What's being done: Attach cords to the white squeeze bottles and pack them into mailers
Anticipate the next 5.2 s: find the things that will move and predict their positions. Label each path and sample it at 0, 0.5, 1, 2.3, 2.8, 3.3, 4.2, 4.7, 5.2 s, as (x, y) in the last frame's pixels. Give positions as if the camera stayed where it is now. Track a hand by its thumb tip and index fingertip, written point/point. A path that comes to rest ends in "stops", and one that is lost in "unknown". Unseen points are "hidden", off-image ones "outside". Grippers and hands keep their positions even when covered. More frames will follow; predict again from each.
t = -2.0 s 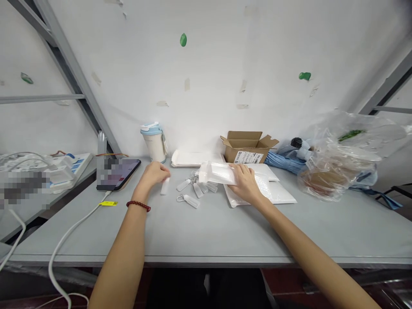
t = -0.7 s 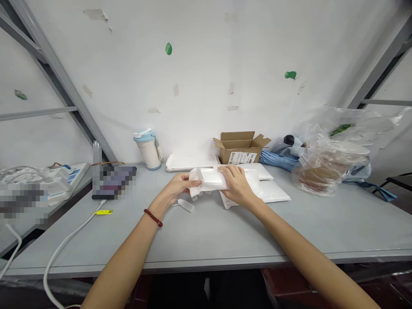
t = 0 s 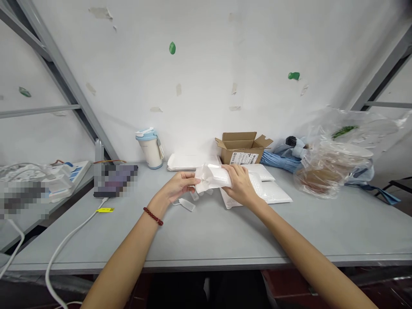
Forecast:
white bubble mailer: (227, 179) (222, 186) (230, 180) (226, 185) (225, 185) (236, 181) (253, 184) (254, 187) (254, 190)
left hand: (202, 180)/(205, 180) (209, 185)/(209, 180) (207, 180)/(207, 181) (208, 180)/(207, 181) (208, 180)/(205, 180) (207, 175)/(209, 175) (231, 193)/(227, 192) (228, 193)/(227, 197) (225, 189)/(226, 193)
right hand: (223, 182)/(220, 168) (219, 189)/(212, 176) (228, 180)/(212, 170) (217, 188)/(205, 185) (216, 189)/(203, 184) (223, 179)/(215, 179) (226, 172)/(226, 172) (226, 178)/(227, 176) (226, 178)/(226, 178)

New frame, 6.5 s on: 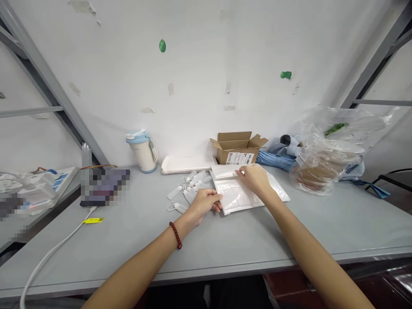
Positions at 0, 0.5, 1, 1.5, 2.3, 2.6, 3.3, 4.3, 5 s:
white bubble mailer: (187, 163) (187, 163) (187, 163) (187, 163) (180, 159) (197, 171) (209, 173) (226, 182) (230, 179)
left hand: (222, 196)/(221, 200) (224, 194)/(222, 198) (206, 180)/(209, 179) (182, 169)/(184, 170) (168, 165)/(170, 166) (198, 174)/(200, 177) (184, 173)/(179, 169) (202, 180)/(202, 181) (189, 169)/(190, 177)
right hand: (237, 171)/(240, 174) (236, 169)/(237, 170) (226, 175)/(225, 171) (226, 176)/(226, 170) (224, 177)/(226, 170) (220, 176)/(220, 159) (225, 176)/(219, 175) (213, 197)/(213, 166) (216, 190)/(216, 166)

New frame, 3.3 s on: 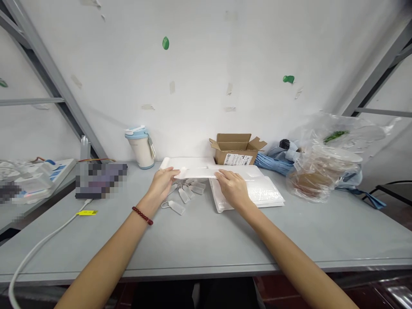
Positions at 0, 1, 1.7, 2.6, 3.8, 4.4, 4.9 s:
white bubble mailer: (206, 173) (221, 183) (226, 181) (230, 180) (230, 181) (231, 179) (234, 180)
left hand: (180, 172)/(176, 167) (198, 179)/(198, 180) (186, 168)/(187, 176) (166, 169)/(161, 163) unknown
right hand: (222, 177)/(215, 176) (208, 197)/(209, 167) (211, 190)/(213, 166) (215, 182)/(217, 168) (215, 183)/(217, 168) (215, 183)/(217, 169) (214, 184)/(212, 173)

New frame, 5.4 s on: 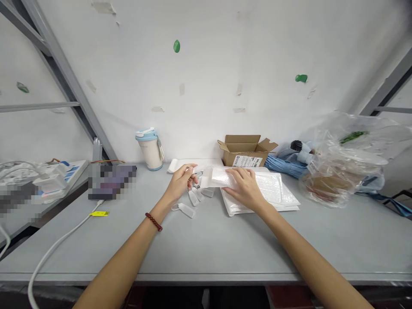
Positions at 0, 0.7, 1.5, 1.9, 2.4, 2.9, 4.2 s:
white bubble mailer: (242, 183) (241, 183) (244, 180) (243, 181) (241, 182) (240, 183) (248, 172)
small white squeeze bottle: (187, 210) (187, 210) (188, 210) (189, 168) (197, 170) hidden hidden
left hand: (196, 167)/(198, 167) (206, 177)/(207, 179) (186, 217)/(195, 214) (194, 170)/(195, 165) (199, 171)/(200, 167) (209, 179)/(213, 175) (195, 187)/(194, 188)
right hand: (225, 185)/(225, 173) (223, 186)/(222, 173) (229, 179)/(230, 169) (227, 180)/(228, 170) (225, 182)/(227, 172) (224, 186)/(225, 175) (241, 172)/(243, 160)

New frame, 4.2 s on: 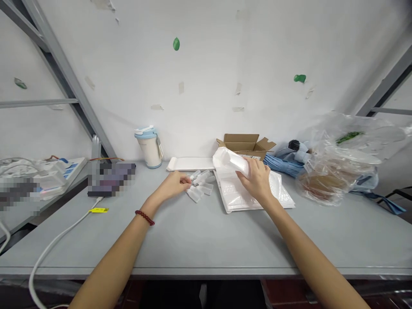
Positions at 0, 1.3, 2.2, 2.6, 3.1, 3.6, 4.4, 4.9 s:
white bubble mailer: (247, 171) (239, 176) (237, 177) (238, 177) (237, 177) (237, 179) (231, 181) (228, 188)
small white squeeze bottle: hidden (190, 170) (195, 174) (190, 166) (201, 168) hidden hidden hidden
left hand: (193, 185)/(193, 186) (192, 161)/(197, 165) (198, 166)/(201, 165) (187, 161)/(189, 161) (202, 172)/(203, 165) (206, 176)/(208, 168) (208, 179)/(208, 178) (210, 185)/(206, 187)
right hand: (239, 171)/(241, 159) (231, 178)/(230, 165) (231, 179)/(230, 166) (231, 179)/(230, 166) (230, 179)/(229, 167) (227, 181)/(225, 169) (226, 186)/(221, 173) (221, 196)/(207, 181)

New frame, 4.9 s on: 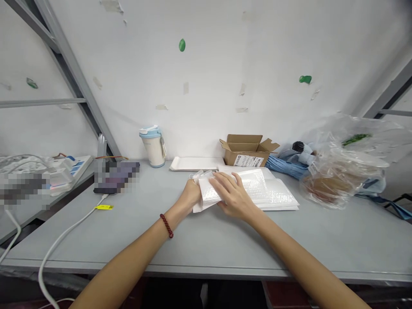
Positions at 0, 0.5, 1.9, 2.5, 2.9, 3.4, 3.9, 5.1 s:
white bubble mailer: (230, 188) (231, 188) (235, 172) (254, 176) (254, 173) stops
white bubble mailer: (196, 163) (196, 163) (196, 163) (196, 163) (196, 163) (196, 163) (196, 163) (184, 152)
left hand: (213, 185)/(209, 187) (214, 185)/(212, 185) (210, 174)/(212, 178) (233, 169)/(227, 176) (223, 167)/(224, 170) (197, 168)/(201, 166) (198, 168)/(198, 169) (187, 164)/(191, 158)
right hand: (223, 197)/(210, 181) (223, 192)/(209, 183) (232, 177)/(227, 169) (243, 169)/(242, 161) (241, 173)/(240, 170) (239, 174)/(239, 172) (239, 175)/(239, 173) (239, 174)/(240, 166)

